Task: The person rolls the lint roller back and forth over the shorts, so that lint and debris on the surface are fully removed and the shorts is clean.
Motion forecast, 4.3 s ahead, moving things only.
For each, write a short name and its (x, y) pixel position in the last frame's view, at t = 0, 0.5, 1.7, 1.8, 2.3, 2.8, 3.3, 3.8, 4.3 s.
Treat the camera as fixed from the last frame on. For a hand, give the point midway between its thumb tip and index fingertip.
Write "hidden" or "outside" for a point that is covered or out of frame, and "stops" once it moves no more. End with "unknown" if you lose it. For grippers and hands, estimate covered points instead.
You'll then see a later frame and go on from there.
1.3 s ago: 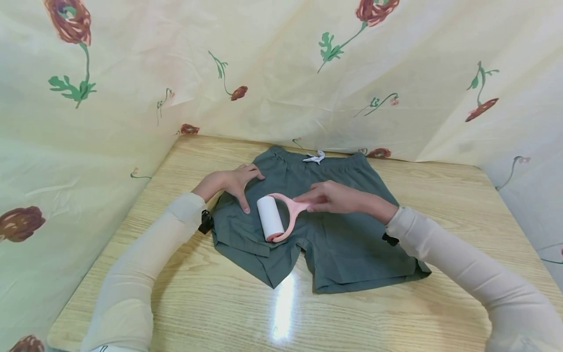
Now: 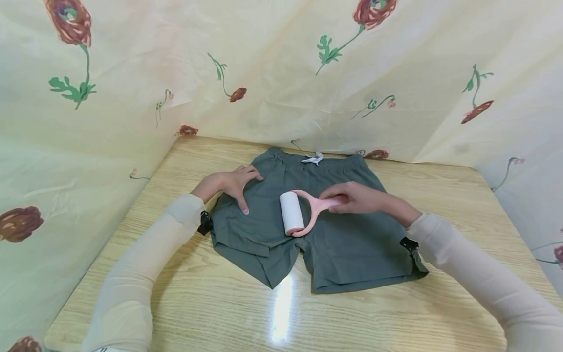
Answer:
pink lint roller with white roll: (292, 212) (299, 210) (331, 203) (336, 203) (364, 202) (379, 200) (381, 195) (352, 180) (315, 174)
right hand: (334, 206) (340, 204) (374, 200) (380, 199) (409, 198) (425, 196) (429, 192) (399, 180) (360, 172)

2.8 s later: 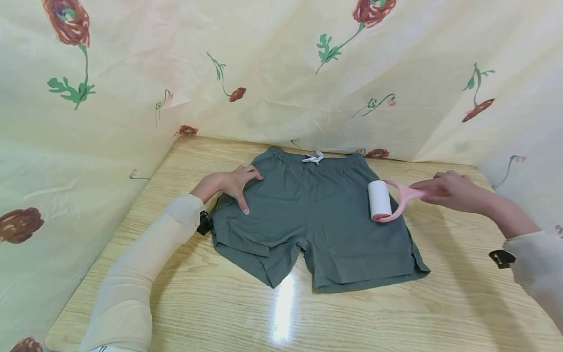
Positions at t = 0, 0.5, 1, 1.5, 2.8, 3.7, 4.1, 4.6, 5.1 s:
pink lint roller with white roll: (380, 199) (381, 194) (352, 180) (315, 173) (276, 195) (284, 192) (291, 192) (299, 190) (308, 188)
right hand: (425, 195) (429, 191) (399, 179) (360, 171) (314, 184) (324, 185) (332, 186) (341, 185) (351, 186)

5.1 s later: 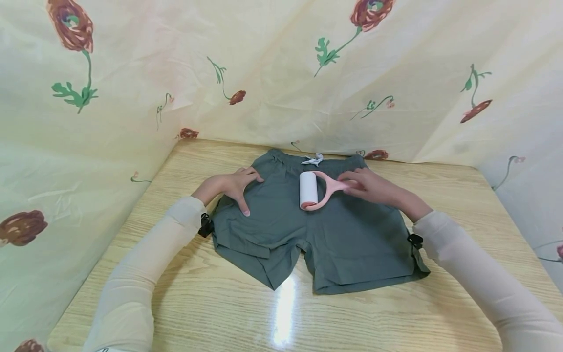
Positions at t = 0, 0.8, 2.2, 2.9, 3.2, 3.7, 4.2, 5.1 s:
pink lint roller with white roll: (308, 190) (323, 188) (346, 189) (360, 190) (365, 191) (379, 192) (388, 194) (366, 188)
right hand: (350, 187) (366, 188) (390, 192) (404, 194) (410, 194) (425, 196) (437, 199) (413, 186)

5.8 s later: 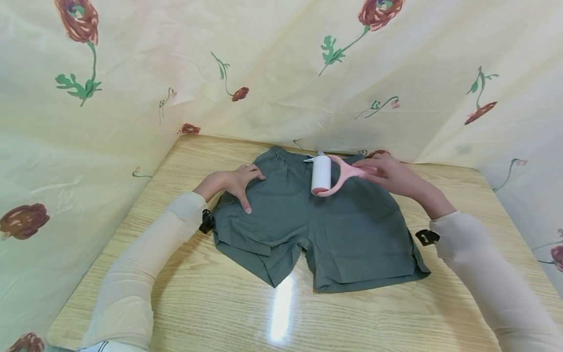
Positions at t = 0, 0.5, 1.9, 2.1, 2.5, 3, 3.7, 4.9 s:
pink lint roller with white roll: (321, 174) (294, 178) (273, 189) (274, 188) (278, 184) (285, 182) (292, 181) (301, 182)
right hand: (367, 174) (336, 174) (310, 181) (311, 180) (315, 177) (322, 176) (330, 175) (340, 178)

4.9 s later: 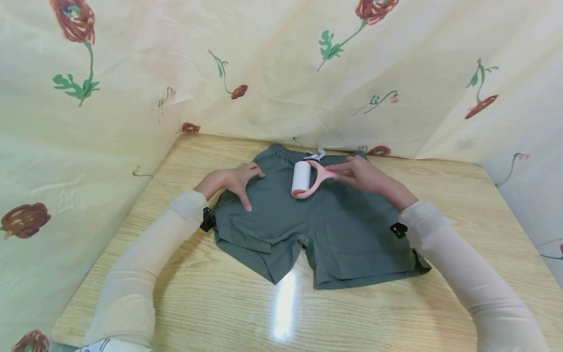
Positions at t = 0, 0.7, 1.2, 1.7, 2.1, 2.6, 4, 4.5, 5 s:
pink lint roller with white roll: (301, 179) (303, 180) (307, 180) (311, 180) (317, 179) (325, 179) (343, 182) (354, 185) (362, 188)
right hand: (340, 175) (343, 175) (347, 176) (351, 177) (357, 177) (366, 178) (387, 183) (399, 186) (409, 189)

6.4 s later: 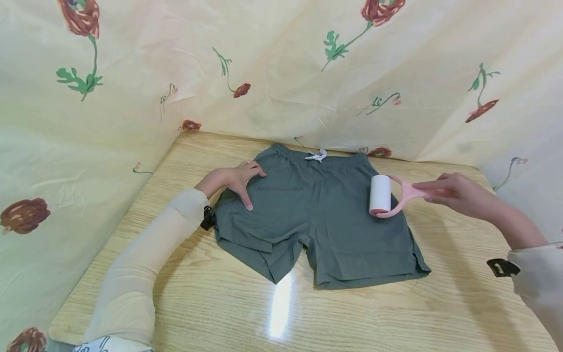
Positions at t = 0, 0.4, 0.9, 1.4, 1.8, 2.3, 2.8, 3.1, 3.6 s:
pink lint roller with white roll: (380, 195) (355, 190) (316, 188) (289, 197) (280, 202) (272, 202) (273, 202) (274, 202) (278, 202)
right hand: (428, 195) (403, 189) (363, 184) (334, 188) (321, 192) (312, 192) (313, 194) (315, 196) (322, 198)

